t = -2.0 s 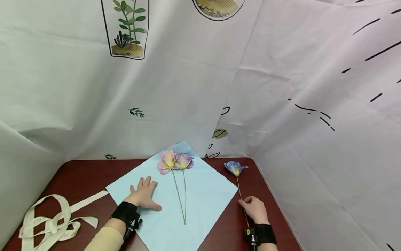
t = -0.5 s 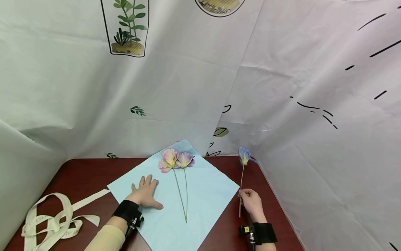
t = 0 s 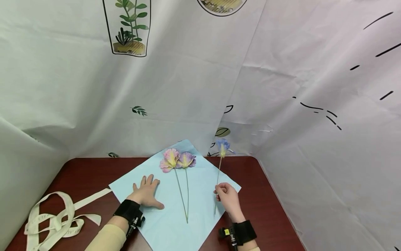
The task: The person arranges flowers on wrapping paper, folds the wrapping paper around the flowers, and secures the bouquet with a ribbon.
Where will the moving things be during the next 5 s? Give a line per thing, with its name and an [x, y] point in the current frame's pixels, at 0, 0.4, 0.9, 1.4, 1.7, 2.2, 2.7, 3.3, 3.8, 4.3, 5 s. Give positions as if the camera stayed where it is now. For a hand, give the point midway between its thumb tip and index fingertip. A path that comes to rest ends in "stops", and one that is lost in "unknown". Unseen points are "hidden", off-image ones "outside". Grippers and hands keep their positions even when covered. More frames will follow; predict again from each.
blue artificial flower: [221, 160] [193, 161] [183, 163] [181, 162] [180, 162] [181, 163] [182, 163] [181, 164] [183, 170] stops
right hand: [217, 189] [194, 192] [187, 193] [185, 193] [185, 193] [186, 194] [185, 197] [181, 198] [187, 205] [200, 235] [203, 241]

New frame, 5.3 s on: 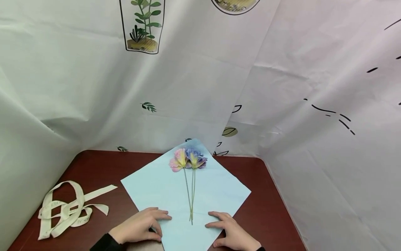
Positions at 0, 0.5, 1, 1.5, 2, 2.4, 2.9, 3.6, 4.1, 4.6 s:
left hand: [161, 242] [167, 224] [166, 224] [164, 231] [159, 224] [158, 216] [164, 200] [198, 240] [199, 234] [199, 233]
right hand: [209, 239] [213, 234] [215, 230] [212, 230] [216, 233] [224, 236] [224, 230] [225, 229] [224, 226] [221, 219]

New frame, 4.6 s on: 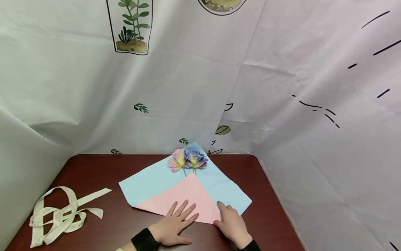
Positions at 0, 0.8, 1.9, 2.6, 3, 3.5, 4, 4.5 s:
blue and pink wrapping paper: [187, 191] [187, 191] [187, 191] [187, 192] [187, 193] [187, 193] [186, 197] [185, 203]
left hand: [196, 231] [196, 231] [201, 227] [193, 228] [177, 222] [164, 219] [162, 231] [159, 241]
right hand: [217, 216] [198, 235] [198, 230] [200, 232] [200, 232] [209, 237] [214, 242] [218, 249]

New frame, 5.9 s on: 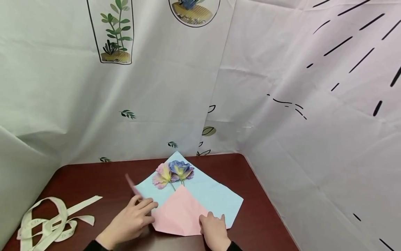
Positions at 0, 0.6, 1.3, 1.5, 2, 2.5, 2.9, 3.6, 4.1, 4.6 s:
blue and pink wrapping paper: [182, 201] [185, 201] [190, 199] [191, 199] stops
left hand: [150, 223] [151, 215] [176, 220] [181, 221] [188, 215] [190, 215] [192, 215] [179, 222] [179, 225] [181, 224]
right hand: [204, 233] [203, 231] [202, 227] [202, 227] [200, 229] [199, 218] [197, 218] [199, 221] stops

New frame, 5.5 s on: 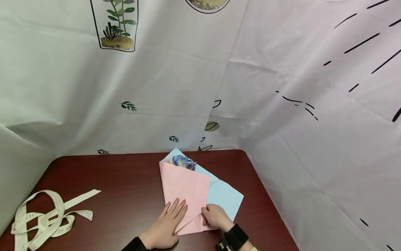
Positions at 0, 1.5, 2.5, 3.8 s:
left hand: [182, 223] [179, 224] [171, 206] [164, 182]
right hand: [203, 217] [199, 218] [170, 222] [169, 223]

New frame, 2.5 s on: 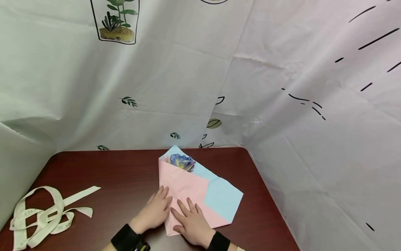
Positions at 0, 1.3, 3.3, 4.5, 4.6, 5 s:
left hand: [172, 204] [165, 180] [178, 211] [175, 216] [176, 220] [177, 225]

